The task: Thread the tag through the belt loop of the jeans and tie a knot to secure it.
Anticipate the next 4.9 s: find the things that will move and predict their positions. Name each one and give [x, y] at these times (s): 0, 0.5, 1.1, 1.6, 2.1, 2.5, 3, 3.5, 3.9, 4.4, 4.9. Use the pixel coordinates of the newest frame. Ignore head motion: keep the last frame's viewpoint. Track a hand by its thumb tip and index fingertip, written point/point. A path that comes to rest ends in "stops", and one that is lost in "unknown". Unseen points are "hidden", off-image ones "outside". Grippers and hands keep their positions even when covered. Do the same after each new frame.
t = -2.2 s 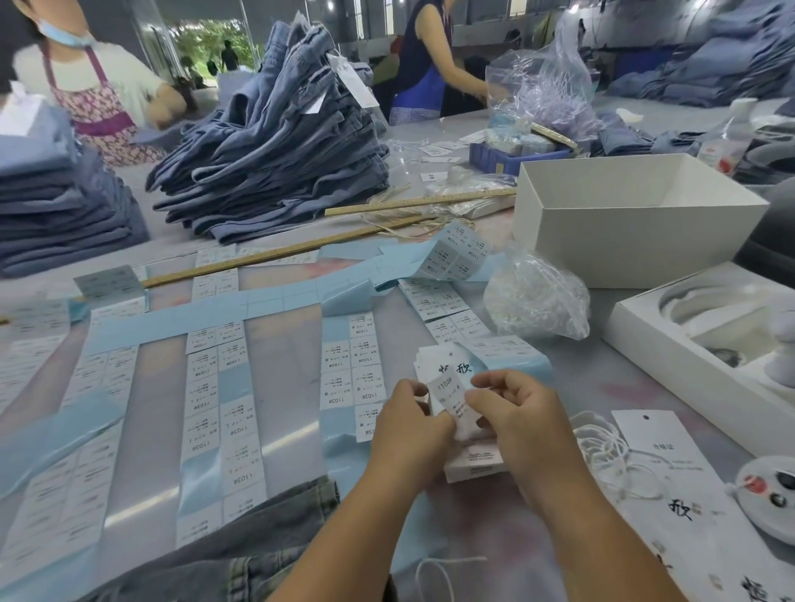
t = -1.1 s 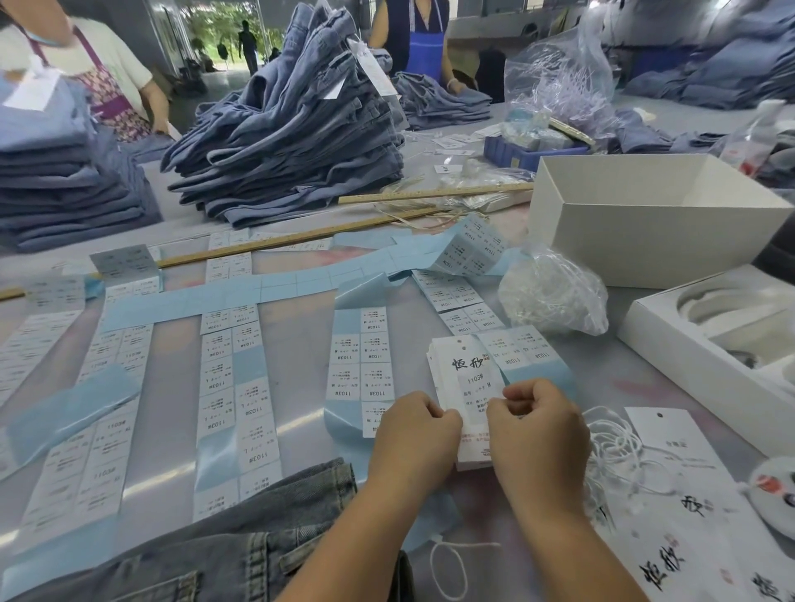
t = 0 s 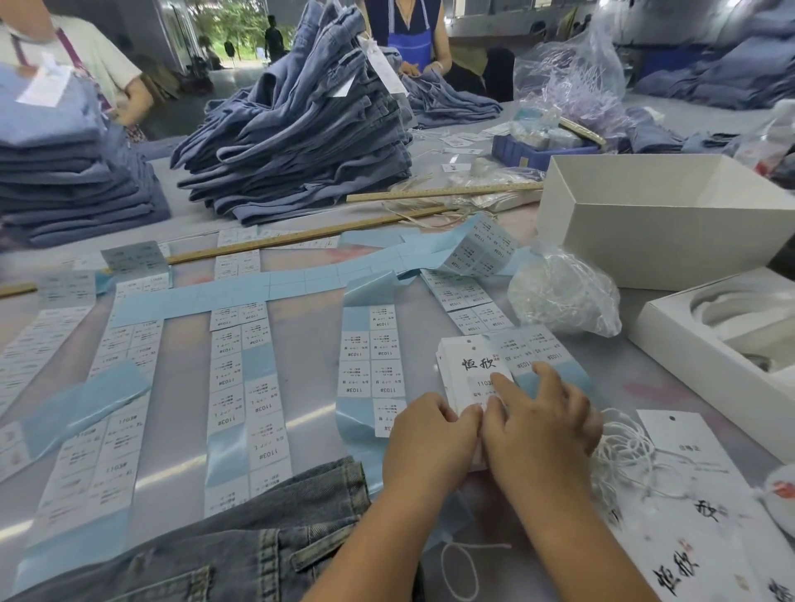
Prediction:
white hang tag with black characters: [477, 385] [481, 388] [501, 404] [422, 574] outside outside outside outside outside [413, 592] [491, 498]
white hang tag with black characters: hidden hidden hidden hidden hidden hidden hidden outside outside [463, 540] [504, 418]
white tag string: [462, 564] [462, 564] [462, 564] [462, 564] [462, 564] [462, 564] [462, 564] outside outside hidden hidden
small printed size sticker: [482, 389] [488, 400] [497, 411] [416, 588] outside hidden hidden hidden outside [415, 582] [487, 491]
left hand: [473, 399]/[453, 424] [465, 395]/[454, 417] [467, 398]/[461, 420] [417, 502]/[422, 511] outside outside outside/[347, 569] outside/[345, 584] outside [382, 475]/[382, 475] [449, 425]/[451, 426]
right hand: [493, 400]/[491, 376] [485, 419]/[501, 387] [520, 456]/[524, 435] [431, 546]/[414, 533] outside/[379, 582] outside [467, 561]/[464, 522] [452, 587]/outside outside [467, 555]/[453, 584] [527, 474]/[523, 513]

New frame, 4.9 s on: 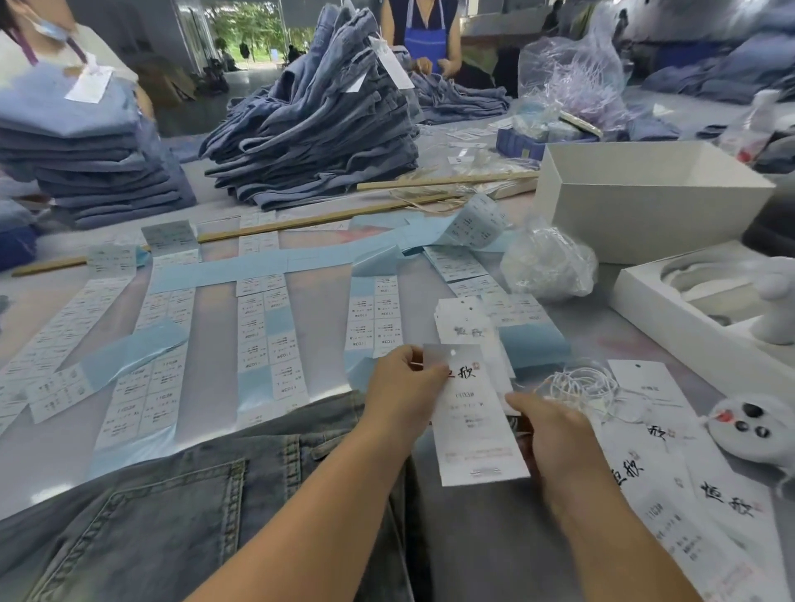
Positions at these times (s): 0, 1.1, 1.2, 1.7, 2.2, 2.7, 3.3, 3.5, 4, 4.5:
white hang tag with black characters: [473, 416] [371, 489] [352, 523] outside outside outside outside outside outside outside
white tag string: hidden [518, 426] [484, 430] [367, 514] [379, 502] [359, 500] [366, 506] [366, 509] [358, 516] [356, 530]
small printed size sticker: [471, 412] [373, 485] [355, 515] hidden hidden hidden hidden outside outside outside
left hand: [441, 360]/[442, 360] [382, 403]/[395, 409] [370, 432]/[385, 438] [349, 530]/[359, 513] [373, 522]/[370, 544] [384, 538]/[372, 549] [384, 569]/[348, 510] [374, 568]/[358, 535] [367, 557]/[381, 553] [337, 553]/[384, 553]
right hand: [503, 397]/[497, 421] [517, 449]/[505, 427] [483, 453]/[475, 430] [366, 526]/[379, 469] [373, 507]/[400, 452] [369, 523]/[374, 518] [387, 518]/[383, 551] [386, 527]/[387, 559] [378, 537]/[369, 560] [383, 551]/[374, 576]

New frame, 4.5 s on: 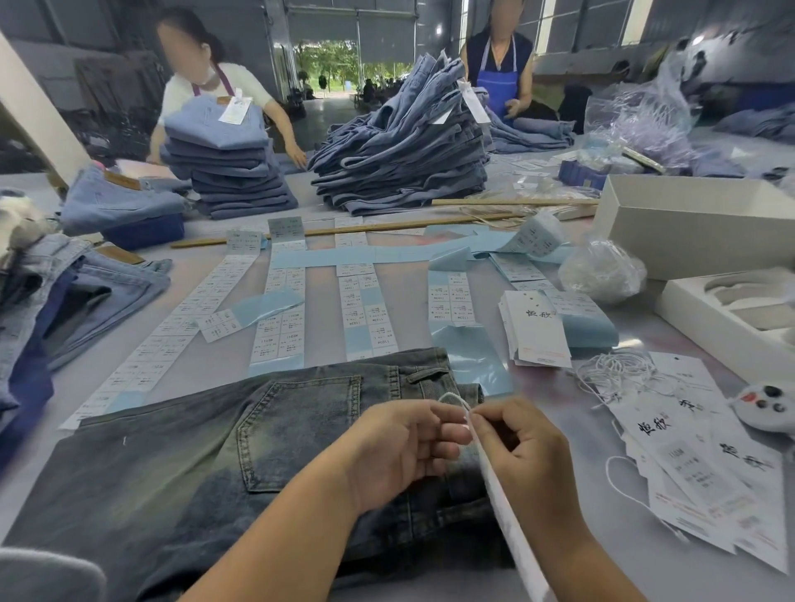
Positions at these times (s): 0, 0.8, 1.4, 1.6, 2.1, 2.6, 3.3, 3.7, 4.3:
white hang tag with black characters: [509, 521] [506, 547] [524, 574] [521, 571] outside outside outside outside [542, 578]
white tag string: [456, 401] [468, 420] [495, 443] [507, 437] [479, 439] [471, 437] [466, 446] [465, 447] [494, 443]
dark faded jeans: [267, 472] [267, 472] [267, 472] [256, 470] [253, 473] [253, 479] [253, 490] [254, 490] [260, 502]
small printed size sticker: [461, 508] [507, 543] [527, 576] [524, 571] outside outside outside outside [549, 579]
left hand: [439, 419]/[471, 422] [459, 418]/[463, 431] [469, 490]/[476, 489] [471, 509]/[473, 498] [458, 437]/[461, 439] [459, 450]/[466, 448] [460, 459]/[468, 456] [454, 455]/[458, 463] [470, 446]/[475, 453]
right hand: [470, 422]/[468, 427] [480, 440]/[469, 444] [503, 445]/[507, 460] [511, 439]/[512, 457] [485, 449]/[485, 469] [474, 458]/[480, 456] [470, 464]/[470, 451] [466, 468]/[465, 458] [527, 454]/[500, 441]

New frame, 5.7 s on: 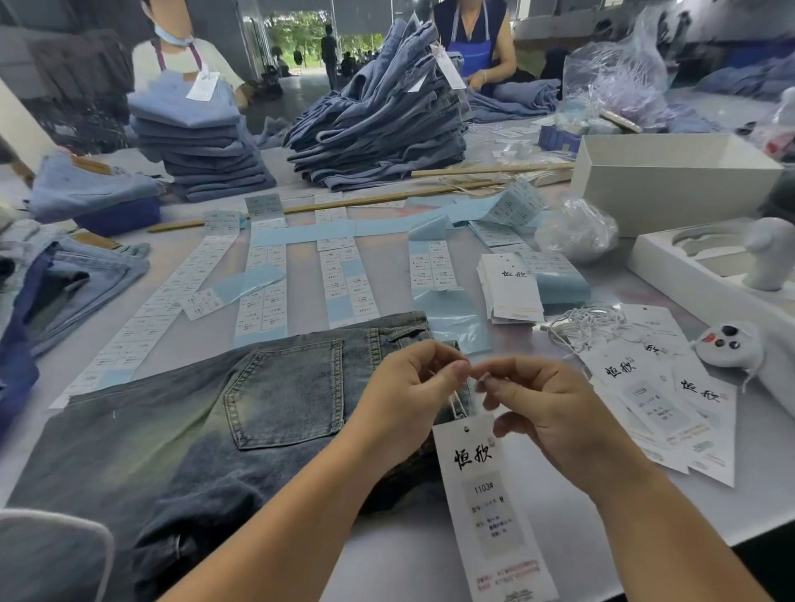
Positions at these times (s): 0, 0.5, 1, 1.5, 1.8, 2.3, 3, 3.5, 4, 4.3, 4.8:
white hang tag with black characters: [491, 509] [491, 513] [489, 514] [491, 518] [497, 523] [519, 515] [525, 516] [519, 509] [513, 507] [514, 508] [508, 499]
white tag string: [470, 391] [461, 397] [461, 401] [464, 408] [464, 409] [468, 412] [474, 420] [468, 419] [456, 415] [454, 415] [451, 408]
small printed size sticker: [492, 510] [492, 513] [490, 514] [493, 518] [498, 524] [525, 515] [529, 516] [520, 506] [520, 509] [522, 510] [519, 504]
left hand: [465, 362]/[472, 370] [455, 373]/[475, 366] [471, 379]/[465, 395] [469, 388]/[465, 400] [465, 387]/[458, 404] [470, 395]/[465, 411] [477, 402]/[435, 410] [469, 403]/[428, 407] [458, 400]/[454, 408] [454, 402]/[453, 405] [451, 394]/[455, 396]
right hand: [484, 384]/[468, 380] [472, 374]/[461, 377] [468, 366]/[457, 379] [466, 377]/[464, 396] [464, 381]/[462, 400] [459, 388]/[466, 405] [466, 400]/[469, 414] [459, 397]/[467, 415] [449, 396]/[460, 413] [452, 402]/[459, 419] [450, 388]/[461, 407]

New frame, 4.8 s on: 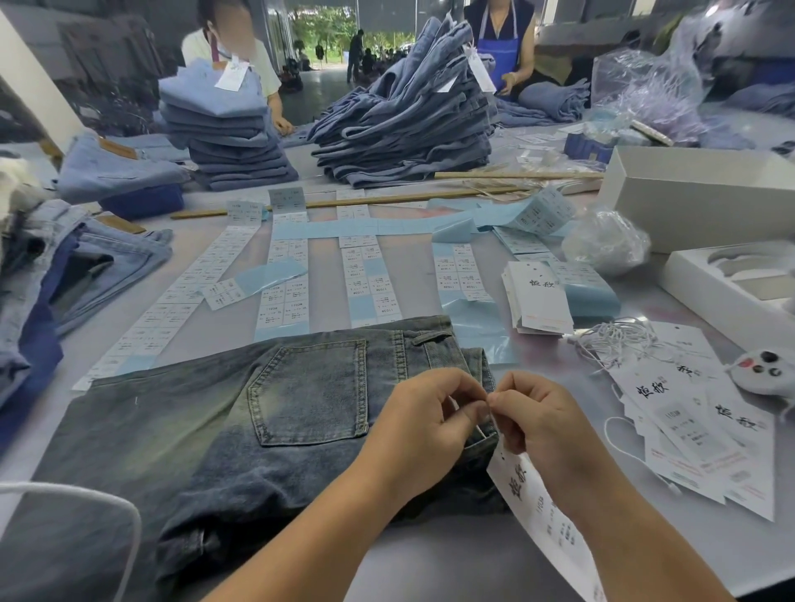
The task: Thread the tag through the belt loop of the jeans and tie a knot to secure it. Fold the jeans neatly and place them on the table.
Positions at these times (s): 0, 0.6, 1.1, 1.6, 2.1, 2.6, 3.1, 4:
white tag string: [487, 421] [439, 484] hidden hidden hidden hidden hidden hidden
blue jeans with camouflage pocket flap: hidden outside outside outside outside outside outside [255, 409]
left hand: [484, 406]/[490, 408] [322, 386]/[324, 393] [58, 377]/[57, 378] outside outside outside outside [227, 417]/[274, 369]
right hand: [482, 399]/[496, 420] [364, 366]/[360, 376] [44, 384]/[28, 383] outside outside outside outside [312, 329]/[351, 304]

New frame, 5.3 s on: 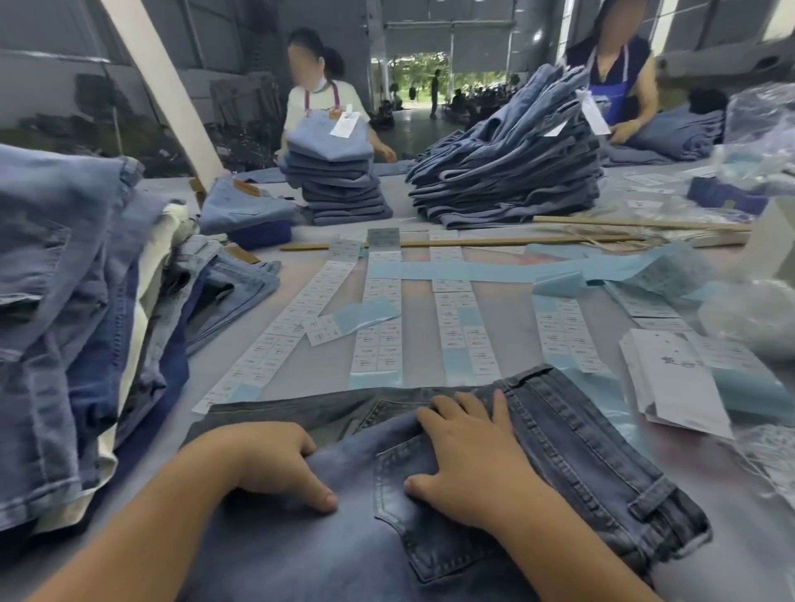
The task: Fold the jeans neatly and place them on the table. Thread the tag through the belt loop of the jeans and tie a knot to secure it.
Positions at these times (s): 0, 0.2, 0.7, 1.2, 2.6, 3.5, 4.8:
blue jeans with camouflage pocket flap: [429, 496] [426, 504] [435, 489] [426, 485] [397, 503] [374, 491] [386, 497]
left hand: [337, 511]/[313, 496] [323, 497]/[319, 478] [334, 425]/[299, 380] [258, 426]/[292, 422] [319, 469]/[276, 422] [549, 458]/[501, 392] [500, 468]/[510, 465]
right hand: [401, 473]/[409, 406] [351, 485]/[337, 428] [388, 427]/[387, 409] [306, 417]/[341, 357] [348, 437]/[374, 411] [596, 468]/[614, 466] [588, 478]/[583, 480]

